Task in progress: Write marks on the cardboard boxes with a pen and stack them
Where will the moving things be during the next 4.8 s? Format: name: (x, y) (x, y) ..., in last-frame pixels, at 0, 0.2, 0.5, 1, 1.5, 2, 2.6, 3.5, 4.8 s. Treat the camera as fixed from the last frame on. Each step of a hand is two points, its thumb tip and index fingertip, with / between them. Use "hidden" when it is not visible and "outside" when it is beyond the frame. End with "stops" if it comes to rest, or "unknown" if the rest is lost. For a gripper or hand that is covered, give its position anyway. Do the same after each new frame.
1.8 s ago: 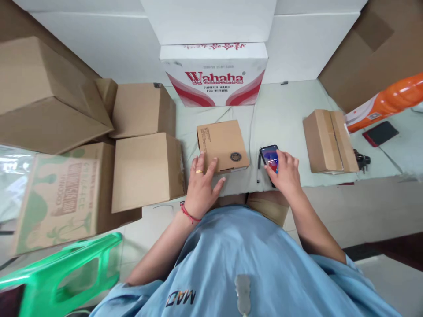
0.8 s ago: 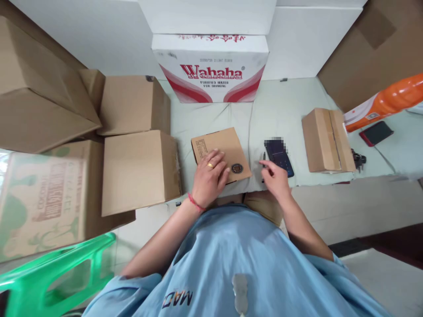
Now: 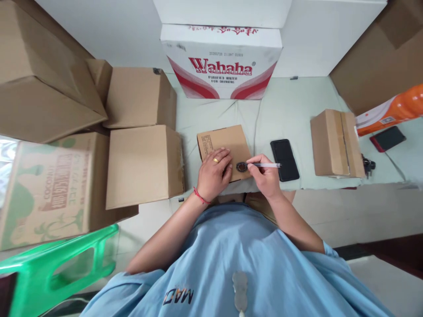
black smartphone: (285, 159) (285, 159) (285, 159) (285, 159) (285, 159) (285, 159) (285, 159) (285, 159) (268, 168)
left hand: (230, 165)/(235, 159) (230, 164)/(234, 159) (230, 164)/(235, 159) (230, 165)/(235, 159) (231, 165)/(235, 159) (230, 165)/(234, 159) (231, 165)/(234, 159) (231, 165)/(234, 159) (225, 185)/(228, 176)
right hand: (248, 164)/(247, 164) (247, 164)/(245, 166) (244, 165)/(243, 166) (246, 169)/(245, 172) (247, 163)/(246, 165) (253, 165)/(251, 167) (250, 171)/(249, 174) (267, 170)/(261, 158) (263, 184)/(275, 167)

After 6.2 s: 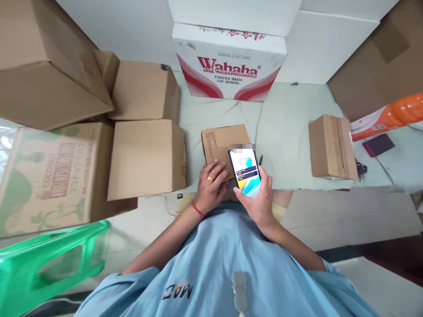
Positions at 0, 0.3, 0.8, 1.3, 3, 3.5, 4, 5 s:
small cardboard box with round black logo: (225, 148) (225, 148) (227, 153) (225, 152) (297, 108) stops
black smartphone: (246, 171) (248, 170) (285, 167) (278, 169) stops
plain cardboard box with clear tape: (146, 158) (146, 158) (146, 158) (146, 158) (146, 158) (146, 158) (200, 163) (197, 152)
left hand: (225, 182)/(230, 173) (225, 181)/(231, 173) (220, 180)/(212, 166) (211, 171)/(201, 160) (143, 187)/(129, 174) (145, 176)/(118, 166) unknown
right hand: (237, 186)/(258, 166) (238, 186)/(259, 166) (273, 177)/(295, 167) (247, 169)/(248, 162) (282, 133)/(280, 130) (188, 174)/(187, 156) (226, 188)/(226, 171) (236, 200)/(217, 187)

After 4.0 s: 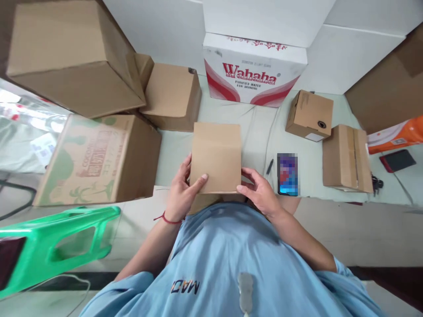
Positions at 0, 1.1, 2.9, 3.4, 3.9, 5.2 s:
plain cardboard box with clear tape: (217, 158) (216, 148) (245, 126) (251, 127) (242, 152) (229, 163)
right hand: (238, 185)/(238, 170) (246, 198)/(231, 182) unknown

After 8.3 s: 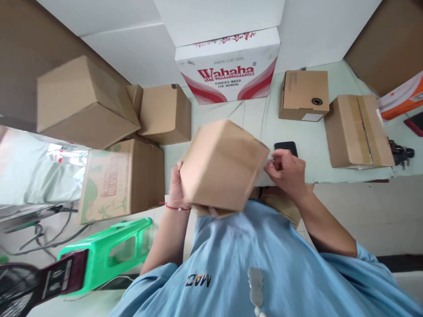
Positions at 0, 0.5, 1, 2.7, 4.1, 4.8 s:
black smartphone: (286, 151) (286, 151) (286, 151) (286, 151) (305, 161) (218, 189)
pen: (270, 158) (307, 153) (311, 161) (299, 145) (258, 158) (258, 158)
plain cardboard box with clear tape: (223, 166) (187, 140) (215, 154) (233, 153) (247, 125) (276, 128)
left hand: (179, 162)/(191, 161) (196, 177)/(155, 163) (226, 187)/(183, 175) (234, 178)/(195, 150) (236, 155)/(239, 141) (237, 168)/(246, 158)
right hand: (271, 161)/(270, 156) (308, 155)/(305, 146) (299, 153)/(306, 160) (280, 135)/(277, 127) (292, 172)/(313, 158) (226, 181)/(261, 150)

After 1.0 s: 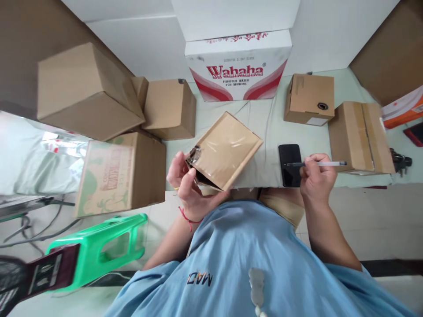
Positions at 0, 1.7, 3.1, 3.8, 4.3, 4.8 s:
black smartphone: (290, 165) (290, 165) (309, 165) (251, 168) (231, 197) (240, 176)
pen: (316, 164) (307, 148) (264, 159) stops
plain cardboard box with clear tape: (224, 152) (240, 153) (257, 127) (287, 125) (284, 125) (281, 124)
left hand: (232, 186)/(193, 171) (239, 177)/(203, 147) (243, 154)/(248, 140) (244, 167)/(253, 158) unknown
right hand: (305, 156)/(311, 163) (290, 136)/(286, 129) (295, 174)/(316, 162) (235, 179)/(276, 150) (226, 188)/(262, 160) (230, 179)/(267, 149)

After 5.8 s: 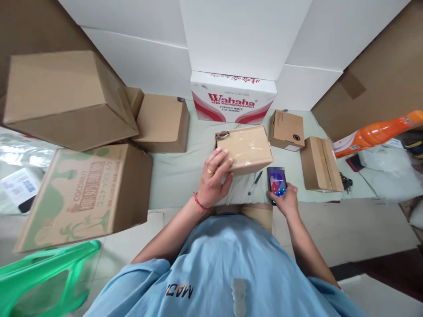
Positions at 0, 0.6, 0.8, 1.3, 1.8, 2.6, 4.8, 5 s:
black smartphone: (277, 184) (272, 181) (272, 181) (272, 181) (268, 180) (258, 176) stops
plain cardboard box with clear tape: (244, 150) (228, 146) (228, 144) (338, 154) (349, 187) (310, 157) stops
large plain cardboard box: (69, 100) (69, 100) (69, 100) (69, 100) (69, 100) (69, 100) hidden (127, 106)
left hand: (231, 173)/(234, 161) (216, 173)/(212, 162) (218, 173)/(202, 153) (256, 195)/(262, 190) (269, 202)/(278, 199) (266, 198)/(269, 180) unknown
right hand: (270, 191)/(284, 183) (248, 179)/(259, 145) (238, 175)/(245, 135) (336, 176)/(348, 165) (345, 198)/(346, 190) (337, 174)/(340, 173) (314, 187)/(314, 186) (309, 189)/(309, 186)

